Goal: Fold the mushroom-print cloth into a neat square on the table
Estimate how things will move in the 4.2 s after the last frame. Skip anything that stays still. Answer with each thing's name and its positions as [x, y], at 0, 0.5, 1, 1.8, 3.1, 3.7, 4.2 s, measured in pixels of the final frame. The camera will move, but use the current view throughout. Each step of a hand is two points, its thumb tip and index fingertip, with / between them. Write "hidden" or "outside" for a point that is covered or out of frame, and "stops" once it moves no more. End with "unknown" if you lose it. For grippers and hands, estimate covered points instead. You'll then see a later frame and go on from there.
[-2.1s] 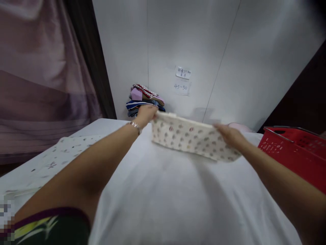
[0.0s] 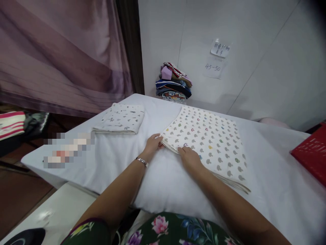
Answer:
left hand: [164, 137]/[162, 135] [174, 150]/[174, 149] [175, 150]/[176, 150] [175, 152]/[176, 151] [176, 150]/[175, 150] [174, 155]/[173, 153] [173, 151]/[174, 153]
right hand: [184, 155]/[178, 149] [183, 154]/[177, 149] [177, 152]/[175, 150] [177, 151]/[173, 150] [178, 150]/[174, 149] [177, 152]/[172, 150] [177, 154]/[172, 152]

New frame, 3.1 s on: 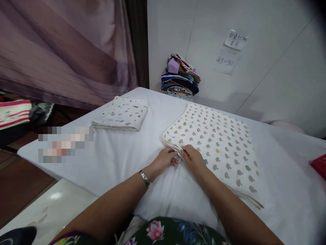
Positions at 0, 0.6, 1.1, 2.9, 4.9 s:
mushroom-print cloth: [215, 138] [214, 138] [215, 138] [208, 135] [215, 118]
right hand: [182, 152]/[178, 151] [182, 154]/[176, 151] [181, 156]/[175, 153] [255, 194]/[265, 204] [288, 148]/[278, 147]

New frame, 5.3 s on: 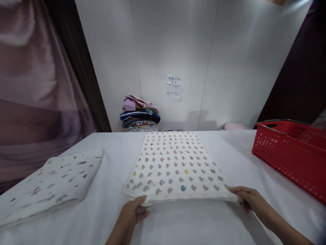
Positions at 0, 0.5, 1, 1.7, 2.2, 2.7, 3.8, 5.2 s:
mushroom-print cloth: [174, 161] [176, 165] [179, 173] [177, 171] [177, 168] stops
left hand: [147, 196]/[147, 195] [147, 208]/[146, 207] [149, 208]/[149, 207] [155, 217]/[150, 229] [167, 217]/[168, 218] [166, 213]/[166, 217] [166, 220]/[169, 224] [167, 213]/[171, 209]
right hand: [236, 190]/[231, 191] [238, 209]/[234, 211] [206, 222]/[196, 213] [185, 216]/[180, 213] [187, 214]/[182, 213] [191, 212]/[184, 211] [196, 217]/[190, 220] [196, 210]/[195, 215]

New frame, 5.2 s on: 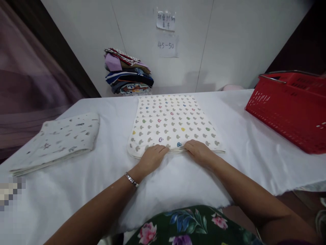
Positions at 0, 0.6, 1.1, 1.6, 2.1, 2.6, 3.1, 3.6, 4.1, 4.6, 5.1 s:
left hand: [164, 154]/[167, 151] [163, 150]/[166, 148] [166, 152]/[166, 154] [165, 154]/[168, 153] [161, 150]/[167, 149] [161, 149]/[166, 148] [164, 149]/[168, 148] [165, 147]/[167, 149] [159, 154]/[165, 156] [159, 155]/[167, 154] [162, 159]/[166, 158]
right hand: [188, 150]/[186, 153] [191, 146]/[187, 149] [190, 149]/[189, 153] [192, 152]/[188, 154] [194, 149]/[187, 151] [190, 150]/[184, 149] [192, 145]/[185, 145] [189, 147]/[186, 147] [191, 152]/[187, 151] [220, 148]/[210, 144] [225, 152]/[212, 148]

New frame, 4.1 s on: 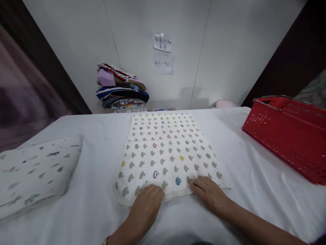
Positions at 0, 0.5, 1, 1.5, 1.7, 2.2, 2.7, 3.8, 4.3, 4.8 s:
mushroom-print cloth: [167, 146] [166, 145] [169, 148] [169, 153] [169, 154] [167, 156] [163, 157] [161, 155] stops
left hand: [156, 197]/[163, 198] [156, 198]/[166, 196] [159, 202]/[165, 202] [150, 206]/[155, 201] [144, 207]/[149, 202] [121, 198]/[115, 191] [120, 195]/[129, 193] [117, 200]/[120, 203] [117, 201]/[121, 203] [116, 204]/[123, 202]
right hand: [195, 192]/[190, 190] [227, 183]/[215, 177] [233, 188]/[218, 183] [184, 196]/[173, 193] [164, 202]/[154, 199] [154, 205]/[142, 199] [126, 197]/[123, 190] [122, 203]/[122, 203] [125, 200]/[123, 199] [126, 200]/[122, 203]

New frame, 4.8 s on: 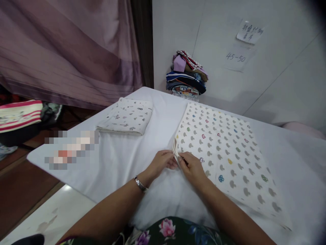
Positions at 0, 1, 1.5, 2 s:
left hand: [175, 156]/[178, 159] [176, 154]/[172, 159] [169, 157]/[167, 162] [166, 157]/[165, 161]
right hand: [180, 158]/[177, 159] [176, 166]/[172, 159] [176, 155]/[171, 149] [176, 145]/[173, 137]

